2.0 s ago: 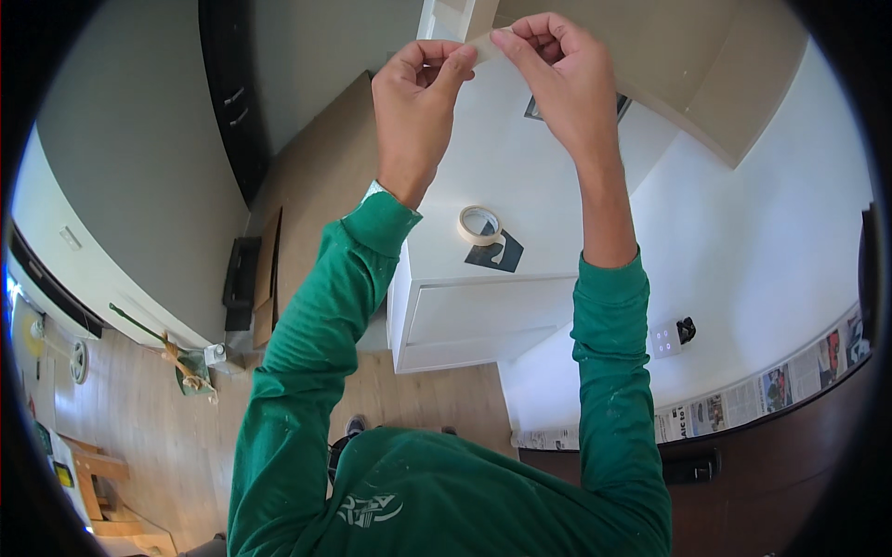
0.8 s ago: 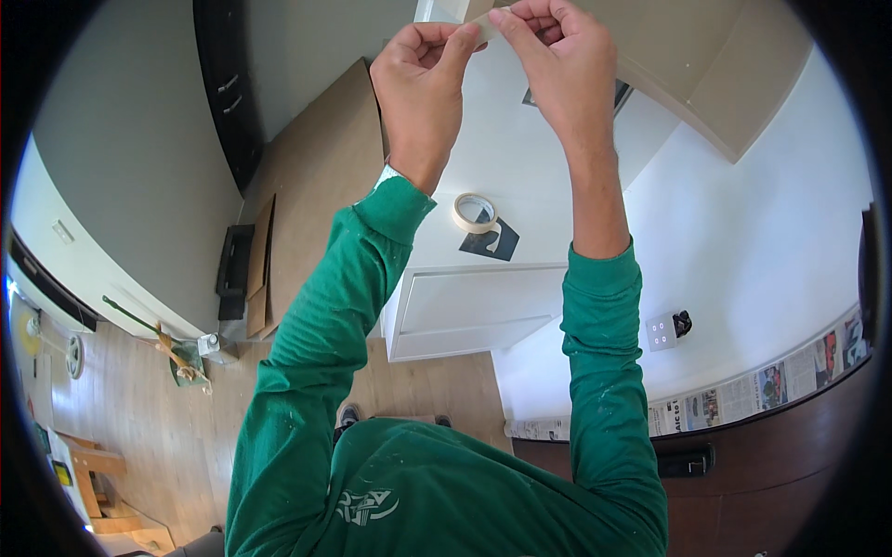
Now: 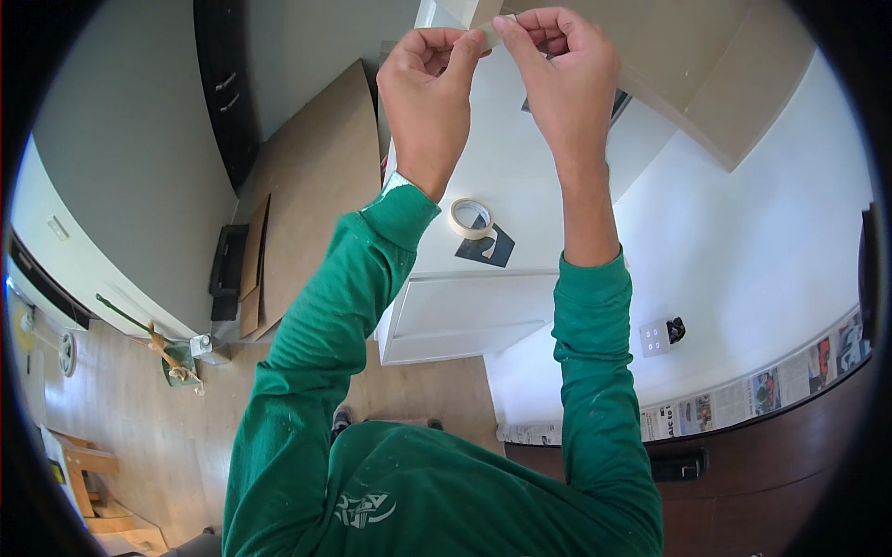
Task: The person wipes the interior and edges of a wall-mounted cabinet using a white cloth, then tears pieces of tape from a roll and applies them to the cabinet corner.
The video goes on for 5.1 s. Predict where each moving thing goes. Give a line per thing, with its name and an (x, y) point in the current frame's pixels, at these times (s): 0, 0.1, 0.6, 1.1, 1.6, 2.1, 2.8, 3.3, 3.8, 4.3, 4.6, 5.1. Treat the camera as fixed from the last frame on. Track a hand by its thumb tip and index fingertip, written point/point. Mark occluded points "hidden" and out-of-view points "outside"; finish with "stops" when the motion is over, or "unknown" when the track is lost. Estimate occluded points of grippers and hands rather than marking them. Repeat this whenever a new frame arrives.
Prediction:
short piece of masking tape: hidden hidden hidden hidden hidden hidden hidden (503, 236) (500, 232) (498, 237) (514, 237) (552, 254)
left hand: (477, 33)/(468, 42) (479, 34)/(468, 42) (488, 44)/(451, 38) (465, 44)/(445, 38) (308, 301)/(302, 294) (308, 377)/(305, 373) (467, 233)/(477, 222) (496, 233)/(500, 229) (497, 230)/(495, 229) (498, 227)/(495, 226) (505, 230)/(515, 212) (496, 226)/(509, 202)
right hand: (502, 19)/(519, 28) (501, 27)/(521, 29) (516, 26)/(551, 15) (513, 30)/(544, 19) (506, 235)/(500, 220) (505, 222)/(506, 211) (494, 244)/(501, 242) (506, 239)/(507, 234) (504, 234)/(506, 236) (503, 243)/(506, 240) (515, 240)/(519, 237) (552, 252)/(554, 248)

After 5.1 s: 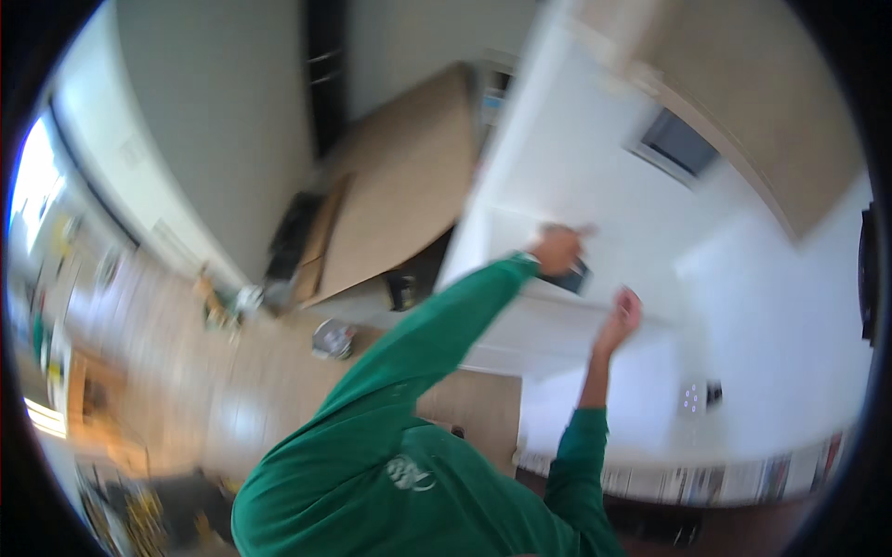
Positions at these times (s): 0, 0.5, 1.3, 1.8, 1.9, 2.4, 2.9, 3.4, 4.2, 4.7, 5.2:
short piece of masking tape: (622, 297) (617, 332) (530, 350) (475, 299) (475, 297) (524, 315) (601, 160) (640, 63) (620, 54) (616, 55) (610, 53)
left hand: (576, 258)/(594, 238) (562, 238)/(563, 231) (372, 368)/(372, 365) (473, 317)/(452, 274) (477, 313)/(454, 266) (513, 317)/(495, 274) (586, 160)/(548, 59) (632, 59)/outside (621, 65)/outside (608, 67)/(551, 6) (605, 65)/(552, 6)
right hand: (622, 295)/(624, 292) (614, 343)/(623, 329) (531, 356)/(534, 342) (483, 346)/(484, 293) (483, 349)/(485, 290) (525, 357)/(546, 303) (658, 197)/(680, 161) (655, 73)/(658, 71) (634, 63)/(644, 65) (637, 65)/(648, 62) (630, 65)/(639, 62)

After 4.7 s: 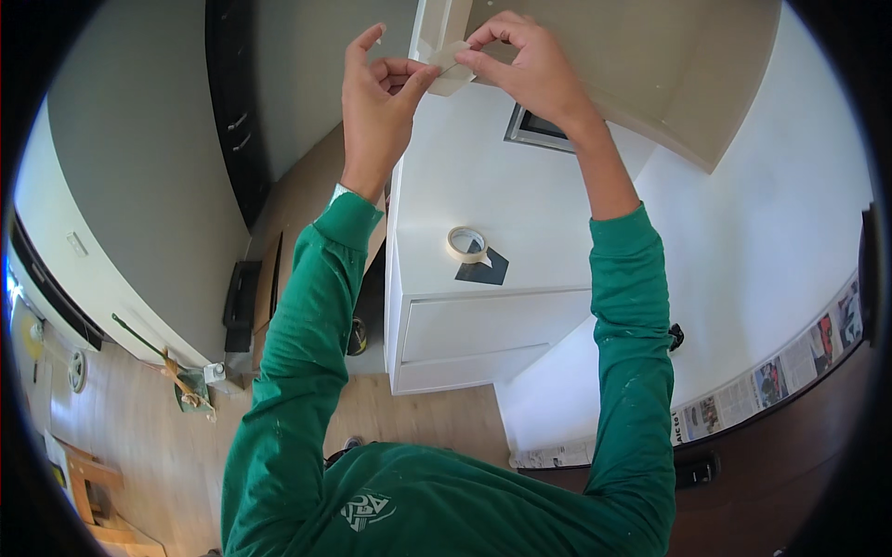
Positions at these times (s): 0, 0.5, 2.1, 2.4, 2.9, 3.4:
left hand: (436, 70)/(383, 35) (433, 69)/(382, 35) (438, 71)/(389, 34) (424, 70)/(376, 43) (457, 68)/(376, 25) (385, 42)/(352, 25)
right hand: (464, 58)/(477, 51) (456, 60)/(469, 55) (462, 49)/(477, 47) (462, 49)/(485, 39) (469, 48)/(494, 21) (492, 48)/(510, 29)

